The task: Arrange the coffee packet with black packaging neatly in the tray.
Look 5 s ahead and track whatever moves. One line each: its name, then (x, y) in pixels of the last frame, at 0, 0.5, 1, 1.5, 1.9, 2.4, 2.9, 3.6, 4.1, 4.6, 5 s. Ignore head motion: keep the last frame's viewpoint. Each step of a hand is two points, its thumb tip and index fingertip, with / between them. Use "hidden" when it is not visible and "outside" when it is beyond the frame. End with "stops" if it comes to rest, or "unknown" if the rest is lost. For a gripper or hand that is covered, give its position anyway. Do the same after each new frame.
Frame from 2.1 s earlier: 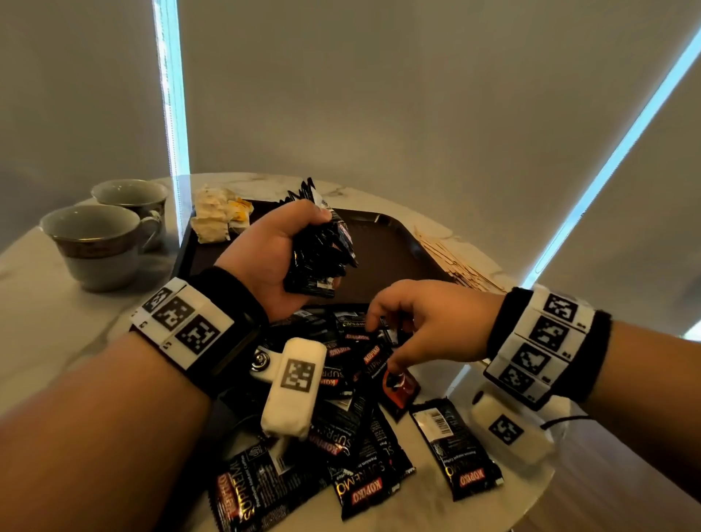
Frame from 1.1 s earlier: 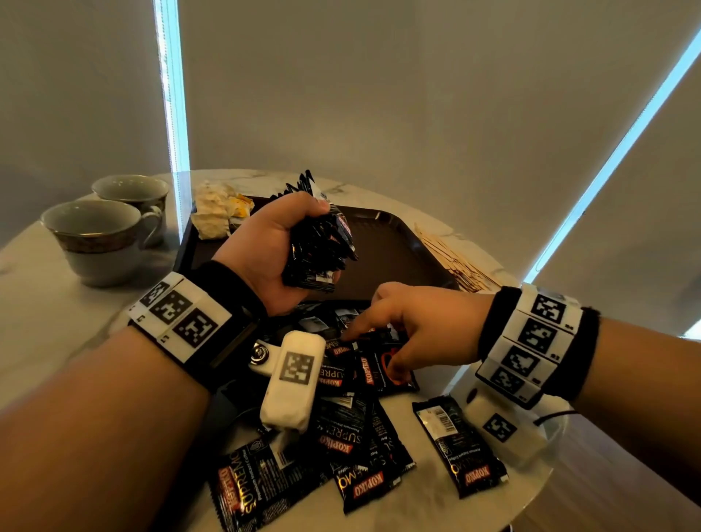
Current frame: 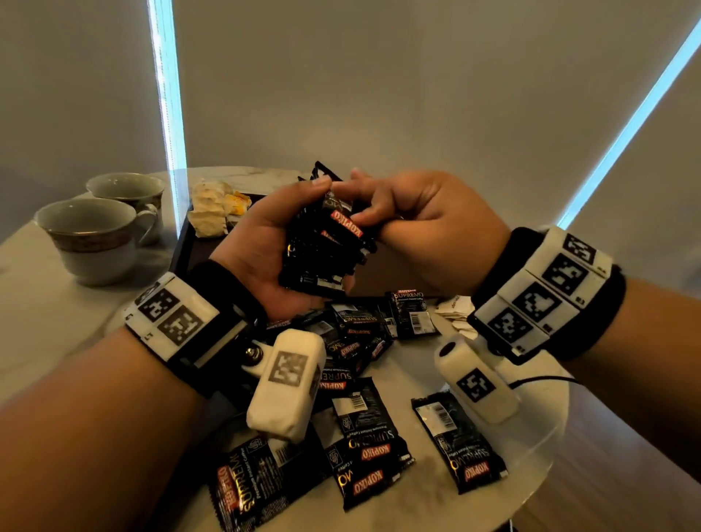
bunch of black coffee packets: (318, 243) (312, 231) (308, 228) (301, 222) (296, 221) (251, 172) (249, 175) (226, 107) (256, 179) (243, 180) (242, 183)
black Kopiko coffee packet: (342, 217) (333, 209) (327, 205) (318, 195) (313, 193) (268, 116) (268, 137) (248, 73) (269, 149) (291, 139) (268, 163)
black Kopiko coffee packet: (458, 442) (458, 442) (397, 409) (395, 400) (395, 400) (395, 400) hidden hidden hidden hidden hidden
black Kopiko coffee packet: (411, 314) (411, 314) (411, 314) (397, 315) (376, 326) (366, 333) stops
left hand: (336, 184)/(371, 197) (322, 203)/(340, 212) (319, 199)/(329, 211) (306, 191)/(317, 203) (301, 189)/(311, 201) (259, 129)/(275, 141) (255, 144)/(269, 167) (235, 73)/(252, 101) (263, 150)/(280, 165) (250, 151)/(254, 164) (260, 151)/(263, 172)
right hand: (374, 238)/(357, 235) (410, 334)/(395, 294) (393, 416)/(385, 386) (391, 342)/(388, 310) (391, 334)/(386, 320) (390, 207)/(381, 207) (343, 103)/(324, 108) (300, 170)/(285, 168) (280, 187)/(270, 149) (284, 179)/(284, 174) (281, 188)/(278, 192)

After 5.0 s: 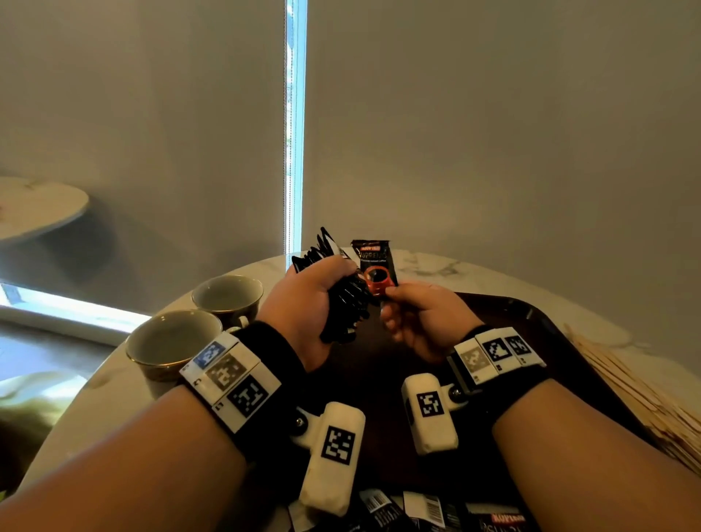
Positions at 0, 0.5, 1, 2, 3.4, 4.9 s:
bunch of black coffee packets: (342, 294) (319, 260) (317, 260) (342, 278) (327, 270) (326, 266)
black Kopiko coffee packet: (375, 269) (376, 298) (369, 311) (363, 318) stops
left hand: (366, 261)/(367, 277) (326, 227)/(332, 239) (321, 224)/(328, 236) (348, 248)/(369, 264) (339, 243)/(344, 249) (339, 239)/(343, 243)
right hand: (388, 291)/(383, 297) (391, 304)/(378, 315) (384, 310)/(381, 323) (379, 285)/(375, 232) (419, 321)/(415, 314) (408, 308)/(408, 307)

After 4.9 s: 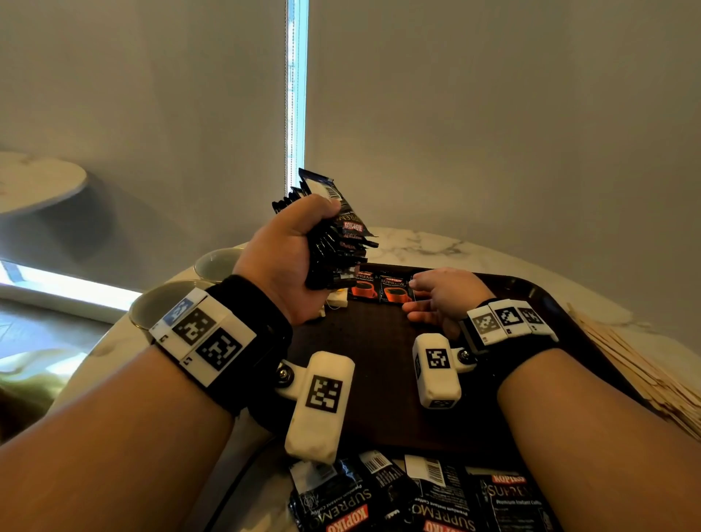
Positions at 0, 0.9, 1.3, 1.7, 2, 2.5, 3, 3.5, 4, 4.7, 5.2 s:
bunch of black coffee packets: (332, 236) (351, 254) (340, 252) (340, 260) (338, 262) (331, 248) (325, 232) stops
black Kopiko coffee packet: hidden (371, 229) (388, 203) (380, 214) (371, 215) (383, 233) (373, 283) (369, 286) stops
left hand: (346, 208)/(349, 214) (358, 201)/(383, 233) (349, 208)/(372, 233) (371, 225)/(379, 235) (352, 233)/(367, 234) (353, 214)/(339, 222) (334, 194)/(329, 205) stops
right hand: (412, 284)/(412, 284) (373, 237)/(353, 205) (396, 222)/(387, 223) (393, 224)/(388, 223) (389, 229)/(377, 219) (397, 252)/(391, 250) (399, 293)/(396, 283) (397, 301)/(389, 278) (393, 300)/(389, 282) (383, 295)/(381, 287) (391, 279)/(387, 284)

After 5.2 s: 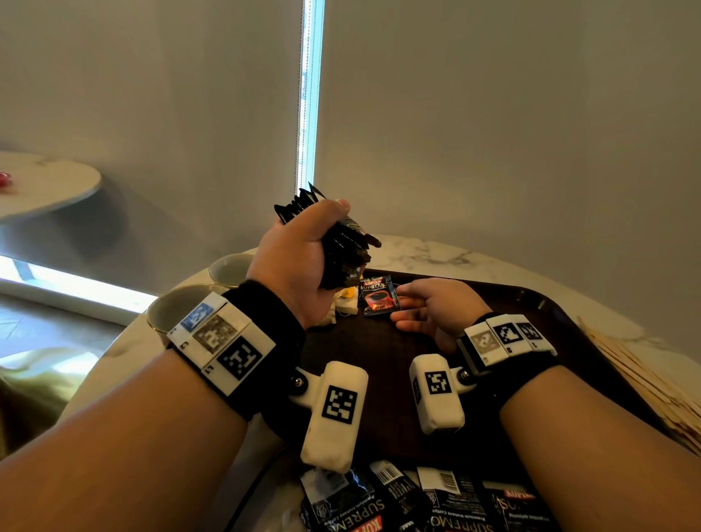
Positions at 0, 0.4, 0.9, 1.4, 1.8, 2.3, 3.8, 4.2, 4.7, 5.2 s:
bunch of black coffee packets: (341, 241) (341, 241) (349, 250) (355, 262) (348, 263) (353, 271) (341, 252) (356, 261) (371, 255) (355, 250)
black Kopiko coffee packet: hidden hidden hidden (375, 245) (402, 237) (394, 242) (409, 300) (416, 304) stops
left hand: (347, 205)/(341, 214) (349, 204)/(342, 213) (358, 216)/(356, 227) (361, 199)/(378, 231) (370, 217)/(375, 238) (370, 242)/(383, 248) (356, 202)/(354, 224) (367, 205)/(384, 240) (370, 213)/(402, 236) (349, 222)/(377, 226)
right hand: (401, 288)/(397, 293) (401, 289)/(394, 293) (409, 269)/(405, 259) (388, 276)/(368, 230) (418, 220)/(404, 236) (397, 250)/(383, 238) (432, 287)/(430, 298) (407, 264)/(400, 218) (374, 299)/(386, 252) (401, 275)/(371, 225)

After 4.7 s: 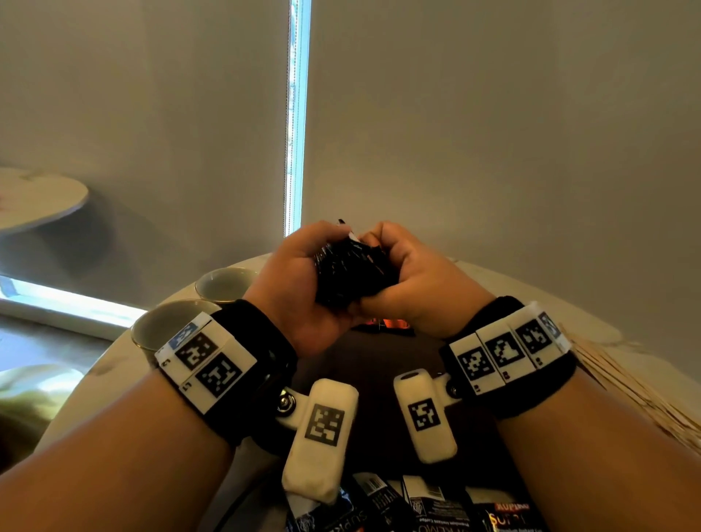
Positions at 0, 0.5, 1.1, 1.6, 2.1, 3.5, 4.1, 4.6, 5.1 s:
bunch of black coffee packets: (353, 269) (339, 264) (325, 253) (316, 234) (320, 236) (335, 246) (339, 269) (332, 267) (326, 260)
black Kopiko coffee packet: hidden (352, 241) (402, 228) (370, 297) (360, 312) (367, 316) stops
black Kopiko coffee packet: hidden hidden hidden hidden hidden hidden (363, 243) (375, 237) (410, 283)
left hand: (351, 228)/(383, 250) (331, 237)/(359, 240) (321, 225)/(341, 226) (305, 213)/(332, 209) (307, 215)/(335, 211) (328, 227)/(345, 230) (340, 230)/(359, 241) (356, 253)/(367, 247) (339, 241)/(356, 245)
right hand: (357, 311)/(368, 265) (383, 287)/(352, 240) (402, 247)/(392, 243) (383, 310)/(390, 300) (380, 325)/(380, 310) (401, 268)/(400, 257) (381, 246)/(366, 232) (388, 243)/(386, 240) (423, 300)/(418, 294)

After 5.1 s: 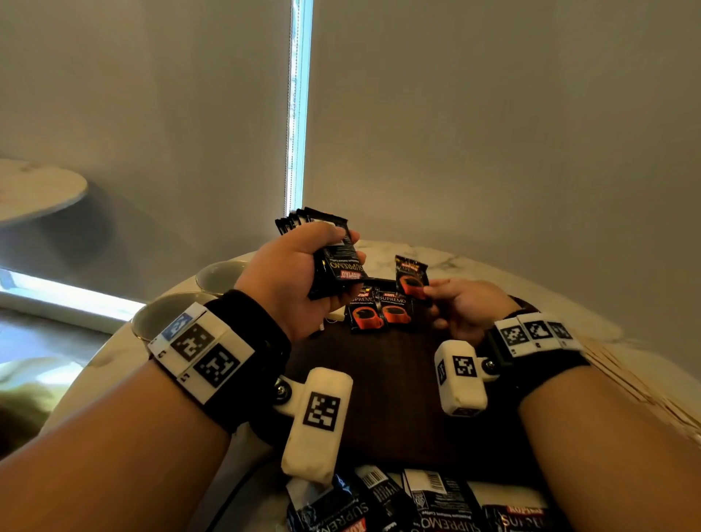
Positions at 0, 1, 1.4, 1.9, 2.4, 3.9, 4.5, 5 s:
bunch of black coffee packets: (329, 252) (352, 313) (351, 323) (352, 322) (351, 323) (349, 288) (343, 287) (335, 291)
black Kopiko coffee packet: (412, 277) (398, 310) (396, 312) (397, 312) (389, 309) (398, 317) stops
black Kopiko coffee packet: hidden hidden hidden hidden hidden (371, 277) (389, 276) (368, 289)
left hand: (342, 233)/(359, 238) (369, 299)/(369, 300) (370, 310)/(372, 313) (369, 308)/(367, 312) (367, 307)/(371, 313) (360, 248)/(376, 267) (357, 276)/(380, 264) (348, 278)/(361, 280)
right hand: (424, 295)/(419, 289) (415, 319)/(417, 311) (414, 317)/(417, 311) (412, 303)/(414, 304) (405, 295)/(395, 303) (388, 298)/(366, 264) (397, 260)/(392, 259) (381, 299)/(391, 286)

